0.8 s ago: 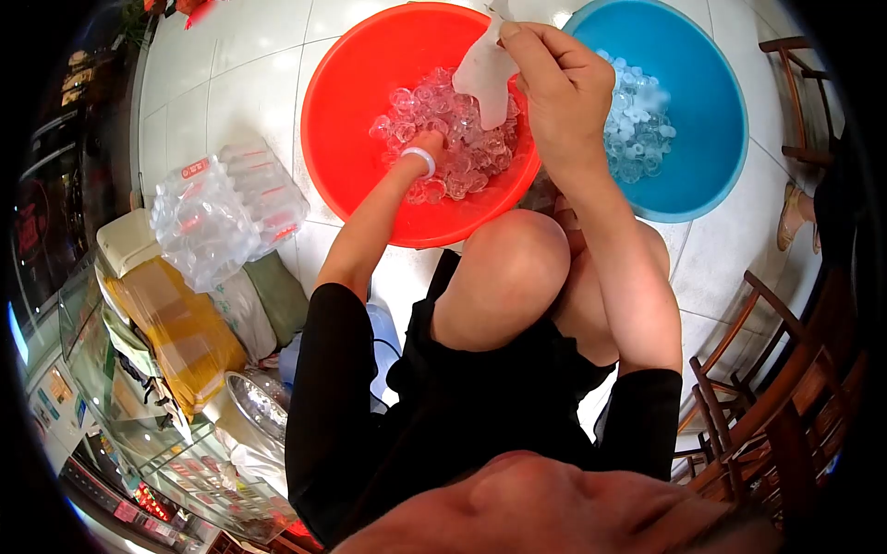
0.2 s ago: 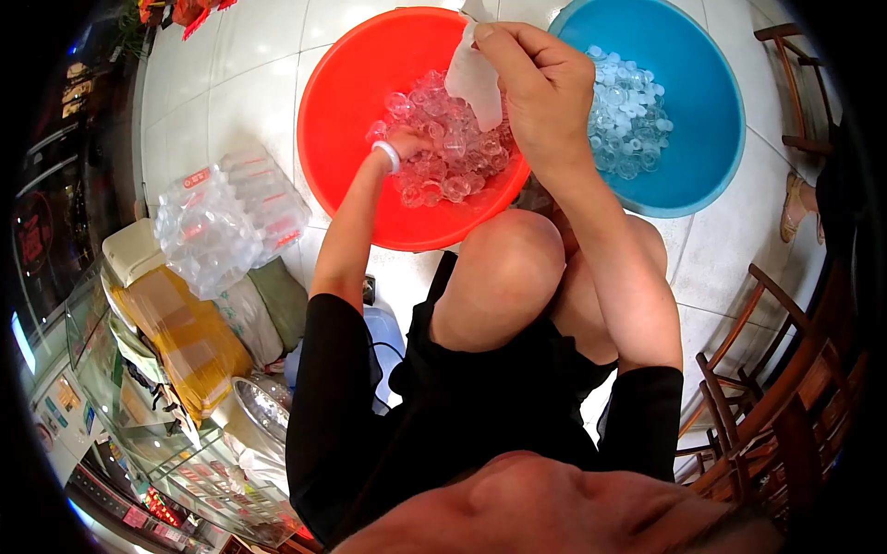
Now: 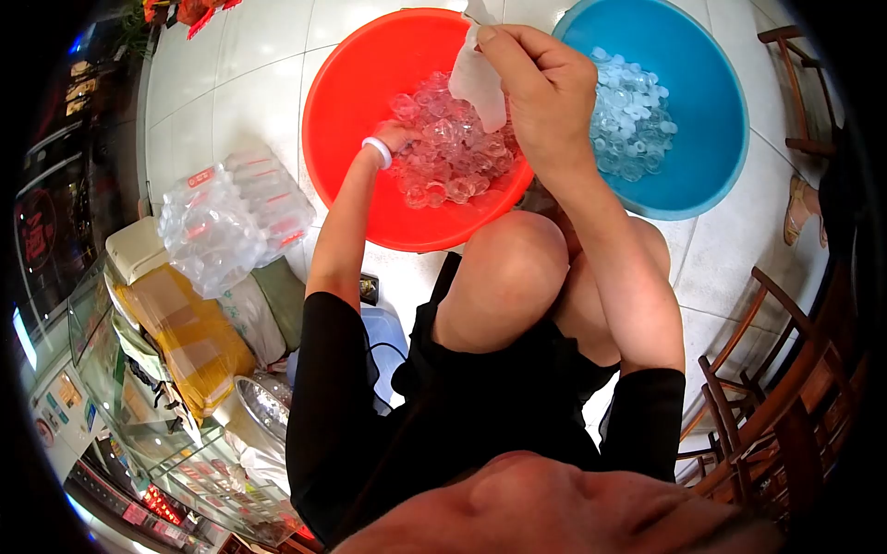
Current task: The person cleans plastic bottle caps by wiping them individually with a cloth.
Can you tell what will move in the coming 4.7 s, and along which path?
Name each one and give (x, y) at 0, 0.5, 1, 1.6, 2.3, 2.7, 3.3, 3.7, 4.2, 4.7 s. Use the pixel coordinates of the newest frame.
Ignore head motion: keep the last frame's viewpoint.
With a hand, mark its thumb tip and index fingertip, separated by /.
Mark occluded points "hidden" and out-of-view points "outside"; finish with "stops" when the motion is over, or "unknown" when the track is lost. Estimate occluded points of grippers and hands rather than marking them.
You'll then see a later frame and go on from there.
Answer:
white wiping cloth: (477, 76) (469, 74) (468, 70) (496, 58) (468, 20) (491, 59) (470, 56) (467, 61) (453, 26) (466, 32)
handful of clear plastic caps: (409, 134) (387, 122) (408, 136) (491, 132) (626, 143) hidden hidden hidden hidden hidden
left hand: (424, 138)/(418, 143) (399, 113)/(399, 119) (417, 141)/(407, 138) (621, 168)/(626, 162) (629, 161)/(630, 144) (400, 183)/(407, 166) (385, 132)/(382, 131) (384, 128)/(387, 119) (421, 135)/(411, 147) (423, 225)/(412, 205)
right hand: (485, 37)/(475, 41) (483, 37)/(474, 37) (487, 32)/(478, 30) (525, 13)/(512, 13) (464, 41)/(462, 59) (503, 17)/(489, 15) (471, 27)/(461, 30) (473, 29)/(463, 33) (453, 46)/(455, 63) (449, 51)/(453, 76)

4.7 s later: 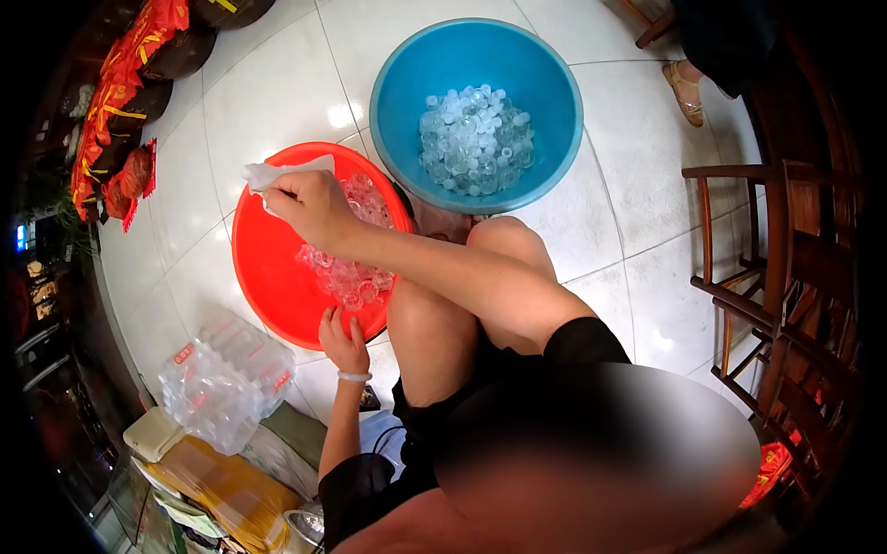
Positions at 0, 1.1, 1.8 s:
white wiping cloth: (277, 175) (288, 216) (280, 228)
right hand: (273, 194)/(287, 206) (276, 198)/(281, 206) (265, 197)/(266, 200)

